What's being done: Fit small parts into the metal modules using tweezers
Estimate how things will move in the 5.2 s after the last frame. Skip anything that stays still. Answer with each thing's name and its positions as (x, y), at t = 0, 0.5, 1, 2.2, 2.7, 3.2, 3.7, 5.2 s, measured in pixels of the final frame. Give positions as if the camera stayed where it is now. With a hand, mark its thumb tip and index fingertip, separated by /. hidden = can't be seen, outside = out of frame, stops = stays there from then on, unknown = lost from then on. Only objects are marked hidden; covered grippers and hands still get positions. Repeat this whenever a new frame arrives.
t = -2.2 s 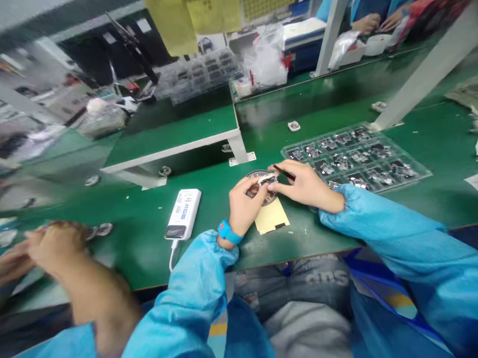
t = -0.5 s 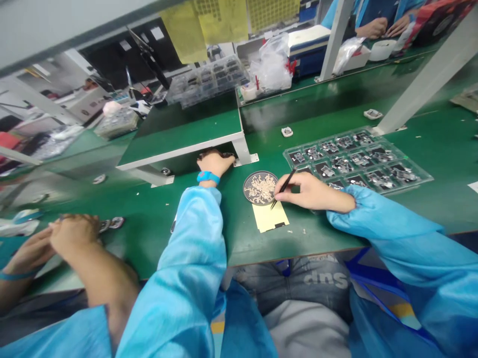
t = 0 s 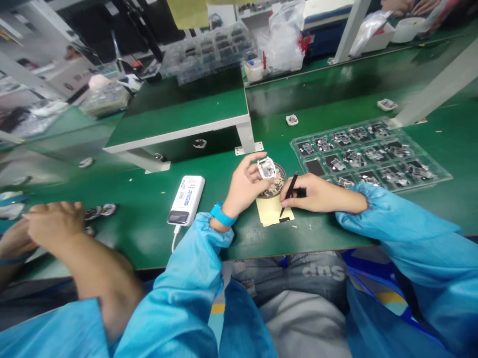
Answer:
black tweezers: (288, 195) (294, 189) (314, 168) (308, 165) (330, 144) (319, 157) (308, 169) (302, 171)
white-framed metal module: (267, 168) (268, 178) (273, 181) (273, 179) (273, 174) (273, 178) (278, 175) (285, 176)
small black screen part with flex cable: hidden hidden hidden hidden (328, 190) (332, 183) (284, 180) (286, 178)
left hand: (274, 182)/(266, 158) (279, 176)/(274, 172) (280, 179)/(278, 174) (276, 176)/(277, 170) (274, 178)/(269, 167) (279, 172)/(273, 174) (278, 183)/(280, 168) (288, 191)/(285, 167)
right hand: (283, 206)/(281, 203) (287, 198)/(287, 197) (294, 177)/(293, 174) (293, 174)/(291, 172) (321, 158)/(317, 163) (327, 193)/(334, 185) (290, 186)/(292, 185) (289, 183)/(300, 189)

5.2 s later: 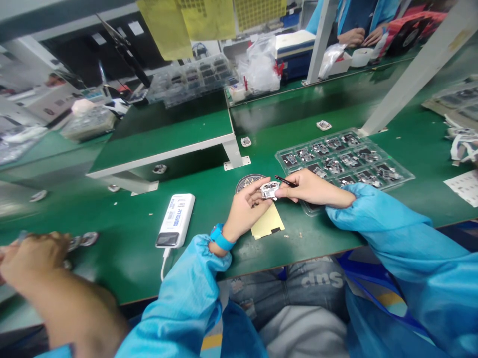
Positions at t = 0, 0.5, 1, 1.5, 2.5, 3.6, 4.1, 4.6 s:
black tweezers: (287, 182) (287, 182) (288, 181) (288, 180) (288, 179) (310, 166) (298, 173) (289, 177)
small black screen part with flex cable: (273, 191) (273, 191) (273, 191) (271, 187) (271, 189) (265, 185) (266, 185) (269, 187)
left hand: (276, 202)/(271, 180) (275, 204)/(272, 179) (276, 202)/(272, 180) (273, 197)/(268, 177) (267, 190)/(268, 179) (266, 187)/(261, 175) (267, 189)/(263, 175) (273, 194)/(268, 180)
right hand: (276, 195)/(287, 199) (276, 196)/(289, 200) (277, 192)/(290, 199) (273, 194)/(277, 181) (271, 193)/(273, 182) (304, 162)/(294, 170) (288, 173)/(285, 181) (272, 190)/(274, 184)

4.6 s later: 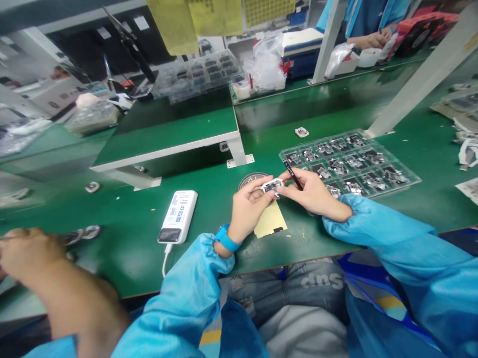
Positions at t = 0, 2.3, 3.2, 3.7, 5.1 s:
black tweezers: (294, 176) (284, 174) (281, 204) (284, 201) (297, 185)
white-framed metal module: (273, 186) hidden (175, 162) stops
white-framed metal module: (224, 146) (224, 146) (254, 181) (260, 194) (265, 200)
right hand: (276, 189)/(278, 183) (275, 178)/(279, 185) (272, 216)/(275, 211) (275, 209)/(280, 206) (282, 194)/(279, 191)

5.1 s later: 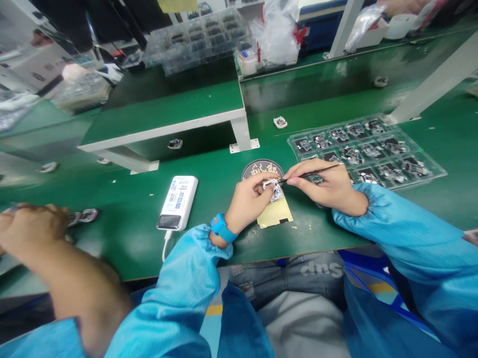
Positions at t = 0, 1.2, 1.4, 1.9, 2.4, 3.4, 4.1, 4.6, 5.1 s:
black tweezers: (311, 173) (310, 168) (308, 166) (347, 127) (318, 176) (288, 172) (298, 160) (294, 165) (293, 163)
white-framed metal module: (273, 189) (280, 185) (278, 184) (275, 183) (271, 182) (276, 205) (274, 191) (273, 176) (275, 177)
small black screen part with flex cable: hidden hidden hidden (333, 187) (329, 185) hidden (273, 188) (274, 179) (274, 179)
left hand: (273, 187)/(279, 177) (272, 183)/(281, 171) (270, 183)/(281, 169) (271, 183)/(272, 170) (275, 179)/(271, 175) (278, 181)/(281, 196) (269, 174)/(278, 178) (265, 184)/(270, 162) (278, 187)/(271, 163)
right hand: (292, 183)/(289, 180) (292, 177)/(294, 173) (292, 176)/(294, 173) (333, 139)/(330, 155) (322, 186)/(330, 183) (278, 182)/(270, 177) (284, 169)/(284, 167) (279, 179)/(282, 184) (279, 177)/(285, 186)

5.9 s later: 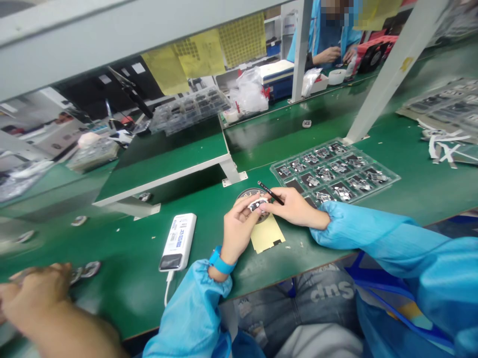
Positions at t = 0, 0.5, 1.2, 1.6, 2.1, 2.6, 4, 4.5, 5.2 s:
black tweezers: (271, 193) (272, 192) (272, 195) (271, 201) (269, 192) (273, 182) (277, 208) (293, 188) (292, 194)
white-framed metal module: (258, 205) (261, 205) (257, 206) (258, 206) (242, 201) hidden (168, 196) stops
white-framed metal module: (248, 161) (248, 161) (248, 161) (248, 161) (248, 161) (248, 161) (248, 208) (251, 214) (253, 220)
small black screen part with flex cable: (258, 206) (260, 206) (257, 206) (257, 206) (242, 202) hidden hidden hidden hidden
left hand: (264, 208)/(259, 194) (265, 208)/(260, 200) (259, 207)/(262, 198) (258, 207)/(260, 198) (239, 202)/(240, 192) (218, 175)/(209, 171) (265, 211)/(257, 196) (260, 214)/(266, 206) (263, 212)/(267, 207)
right hand: (261, 207)/(261, 203) (259, 208)/(266, 204) (264, 204)/(264, 201) (264, 204)/(258, 200) (262, 201)/(262, 200) (266, 189)/(270, 197) (272, 224)/(273, 219) (277, 200)/(280, 196) (278, 209)/(277, 205)

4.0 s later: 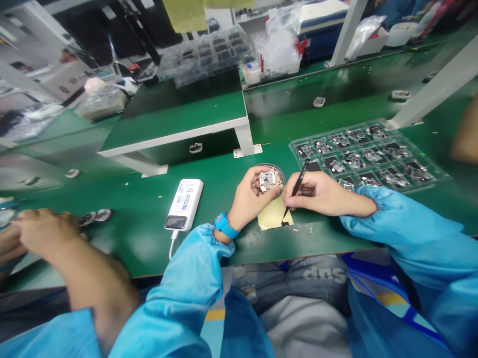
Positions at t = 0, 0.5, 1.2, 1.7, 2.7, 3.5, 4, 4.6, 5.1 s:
black tweezers: (296, 188) (323, 167) (320, 175) (310, 179) (304, 179) (319, 178) (310, 186) (310, 182) hidden
white-framed metal module: (267, 181) (272, 189) (274, 196) (273, 196) (274, 193) (277, 183) (275, 181) (277, 179) (266, 175)
left hand: (279, 189)/(272, 172) (272, 191)/(281, 184) (276, 190)/(281, 186) (274, 193)/(281, 187) (274, 198)/(283, 183) (275, 182)/(271, 178) (274, 181)/(273, 174) (273, 182)/(272, 172) (261, 175)/(261, 163)
right hand: (287, 204)/(288, 199) (300, 179)/(303, 175) (297, 189)/(298, 184) (291, 191)/(288, 188) (289, 194)/(287, 188) (293, 187)/(300, 180) (287, 195)/(288, 190) (286, 188)/(290, 184) (331, 137)/(326, 151)

